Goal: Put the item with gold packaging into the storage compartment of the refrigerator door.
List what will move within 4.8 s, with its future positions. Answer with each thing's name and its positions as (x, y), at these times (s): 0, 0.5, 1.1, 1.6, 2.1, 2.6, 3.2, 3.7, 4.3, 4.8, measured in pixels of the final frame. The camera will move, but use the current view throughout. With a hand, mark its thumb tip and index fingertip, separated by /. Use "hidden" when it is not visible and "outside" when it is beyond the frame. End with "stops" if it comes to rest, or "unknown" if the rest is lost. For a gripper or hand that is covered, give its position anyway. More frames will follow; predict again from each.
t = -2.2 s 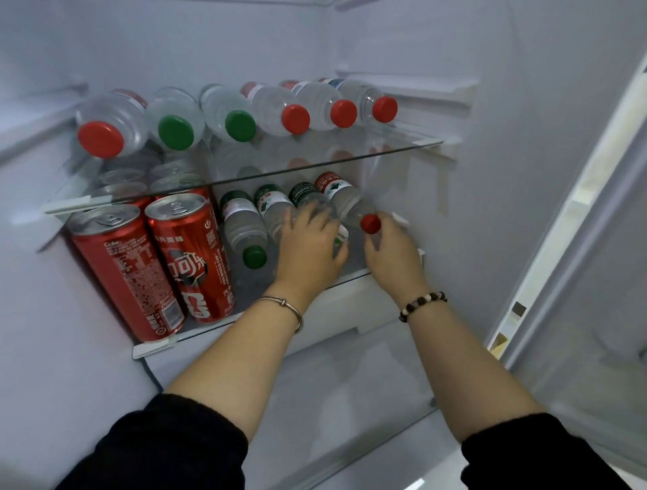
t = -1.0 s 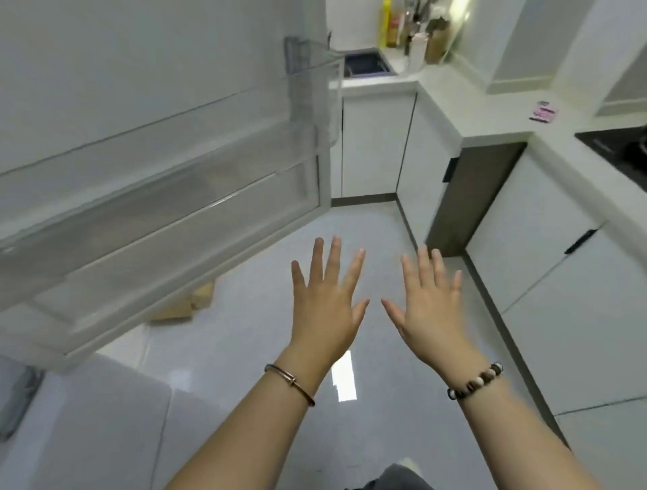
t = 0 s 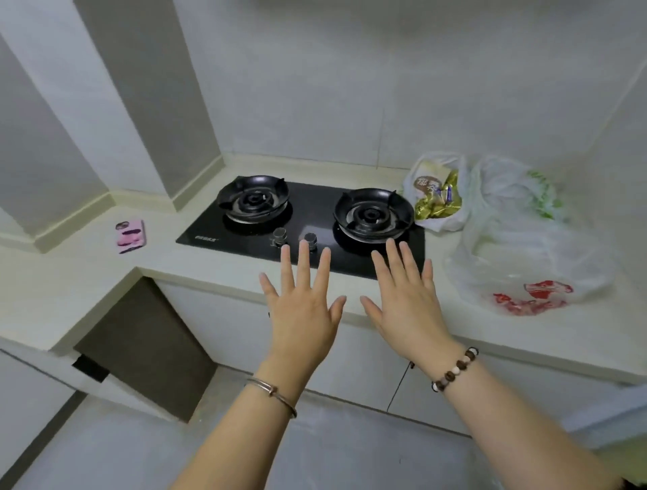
gold foil packet: (425, 207) (425, 207) (425, 207) (425, 207) (426, 207) (432, 187) (395, 171) (311, 242) hidden hidden
gold foil packet: (444, 207) (444, 207) (444, 207) (444, 207) (439, 208) (447, 196) (422, 173) (334, 231) outside hidden
left hand: (344, 293)/(323, 247) (442, 241)/(433, 204) (479, 193)/(465, 170) (436, 196)/(427, 181) (422, 212)/(420, 193) (434, 194)/(429, 177) (408, 176)/(400, 163) (329, 245)/(311, 236) unknown
right hand: (362, 291)/(377, 245) (468, 234)/(489, 207) (502, 196)/(513, 178) (454, 194)/(457, 176) (452, 206)/(448, 201) (452, 205)/(455, 194) (418, 175)/(421, 170) (333, 233)/(335, 230) outside unknown

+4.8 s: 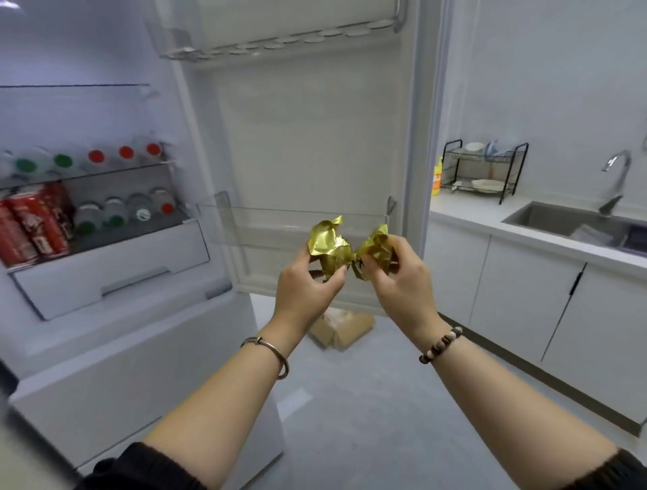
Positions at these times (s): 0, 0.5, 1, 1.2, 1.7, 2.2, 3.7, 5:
gold foil packet: (329, 247) (285, 161) (245, 198) (234, 211) (221, 217) (215, 219) (215, 216) hidden
gold foil packet: (375, 252) (322, 163) (274, 198) (271, 214) (260, 220) (248, 224) (239, 221) hidden
left hand: (346, 267)/(336, 249) (301, 178)/(290, 161) (256, 204)/(251, 202) (255, 217)/(252, 212) (249, 229)/(240, 219) (245, 217)/(232, 211) (363, 210)/(371, 186) unknown
right hand: (362, 257)/(370, 245) (313, 164)/(318, 153) (273, 194)/(286, 200) (270, 208)/(282, 208) (258, 212)/(281, 221) (255, 219)/(268, 223) (407, 212)/(415, 193) unknown

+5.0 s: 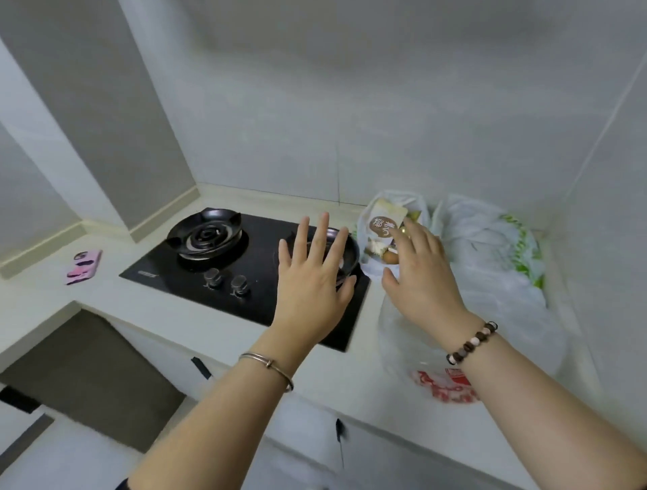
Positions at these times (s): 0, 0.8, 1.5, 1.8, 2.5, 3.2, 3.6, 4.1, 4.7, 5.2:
gold foil packet: (412, 217) (412, 217) hidden hidden (411, 212) (418, 217) (383, 211) (359, 203) (242, 245) outside
cream and brown pouch: (383, 225) (383, 225) (377, 223) (374, 213) (354, 201) (356, 205) (348, 200) (329, 206) (216, 270) outside
left hand: (351, 276)/(339, 233) (362, 239)/(364, 213) (364, 225)/(365, 193) (363, 202)/(360, 198) (341, 189)/(337, 196) (344, 195)/(339, 201) (337, 189)/(331, 197) (315, 194)/(312, 202) (192, 259)/(197, 267) outside
right hand: (389, 268)/(393, 229) (394, 230)/(400, 210) (385, 210)/(385, 211) (379, 193)/(375, 193) (402, 231)/(393, 225) (401, 226)/(395, 226) (386, 220)/(384, 206) (360, 210)/(359, 195) (250, 257)/(239, 240) outside

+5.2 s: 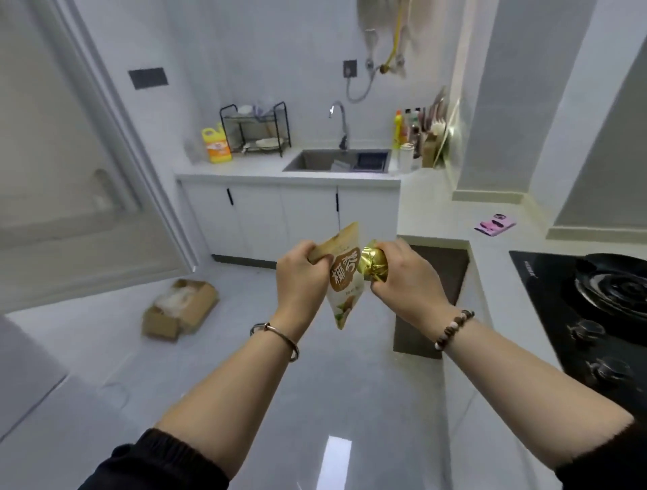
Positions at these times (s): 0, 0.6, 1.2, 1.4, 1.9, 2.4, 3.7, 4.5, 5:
gold foil packet: (372, 263) (127, 215) (81, 150) (92, 153) (103, 161) (123, 163) outside (56, 116) (83, 135)
cream and brown pouch: (343, 272) (98, 218) outside (24, 133) (51, 158) (85, 176) (36, 204) (22, 177) (63, 182)
left hand: (328, 254)/(322, 268) (43, 202)/(40, 218) outside outside (4, 130)/(4, 141) (57, 146)/(45, 161) outside (29, 136)/(38, 123) (65, 162)/(75, 189)
right hand: (369, 276)/(372, 250) (133, 234)/(134, 205) (94, 169)/(86, 140) (103, 171)/(97, 143) (114, 178)/(108, 154) (133, 178)/(127, 153) outside (75, 135)/(69, 104) (99, 153)/(94, 127)

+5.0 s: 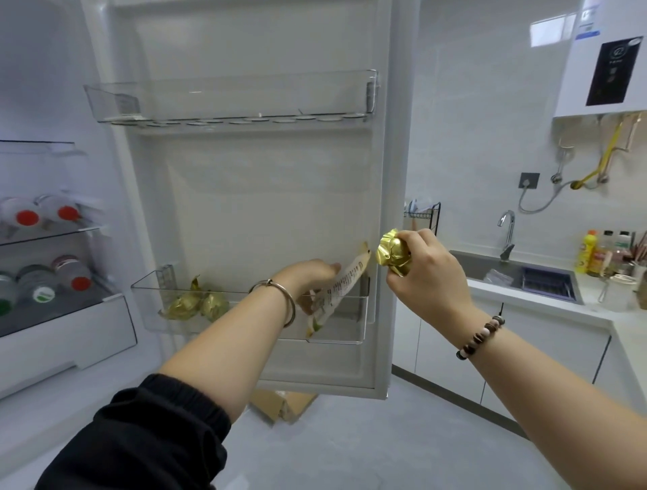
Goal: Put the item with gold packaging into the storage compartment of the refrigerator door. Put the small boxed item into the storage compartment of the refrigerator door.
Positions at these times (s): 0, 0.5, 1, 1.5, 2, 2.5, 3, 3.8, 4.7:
gold foil packet: (393, 252) (361, 228) (252, 241) (252, 300) (241, 307) (227, 305) (233, 308) hidden hidden
cream and brown pouch: (339, 288) (347, 276) (347, 276) (347, 276) (347, 276) (347, 276) (347, 276) (347, 276) hidden
left hand: (338, 264)/(328, 288) (328, 268)/(329, 272) (218, 282)/(215, 284) (195, 298)/(189, 296) (199, 294)/(191, 296) (204, 291)/(195, 295) (231, 294)/(228, 290) (614, 453)/(626, 374) unknown
right hand: (392, 269)/(396, 241) (363, 249)/(367, 215) (266, 252)/(261, 226) (235, 301)/(252, 293) (248, 299)/(248, 293) (225, 282)/(239, 284) (265, 276)/(275, 279) outside unknown

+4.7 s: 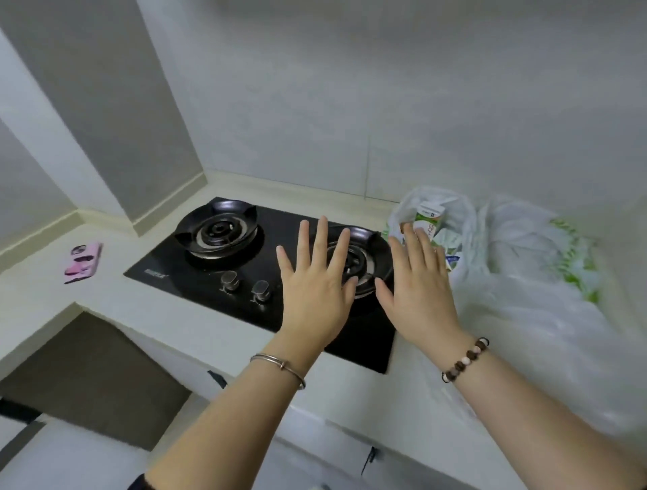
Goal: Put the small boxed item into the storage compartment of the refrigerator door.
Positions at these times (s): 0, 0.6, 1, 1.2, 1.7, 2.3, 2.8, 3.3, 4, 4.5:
small white box with blue label: hidden (438, 255) (438, 255) (442, 259) (440, 257) (418, 235) (378, 220) (308, 226) outside hidden
small white box with blue label: hidden (442, 245) (445, 248) (453, 255) (454, 261) (449, 242) (404, 222) (335, 225) outside hidden
left hand: (352, 281)/(340, 233) (394, 279)/(398, 247) (425, 258)/(426, 248) (431, 274)/(436, 256) (431, 276)/(429, 266) (419, 234)/(412, 237) (377, 219)/(375, 226) (308, 227)/(311, 228) outside unknown
right hand: (379, 281)/(393, 242) (442, 271)/(455, 244) (447, 251)/(449, 247) (452, 257)/(459, 253) (445, 266)/(458, 263) (445, 250)/(447, 240) (403, 214)/(401, 216) (337, 218)/(328, 222) outside unknown

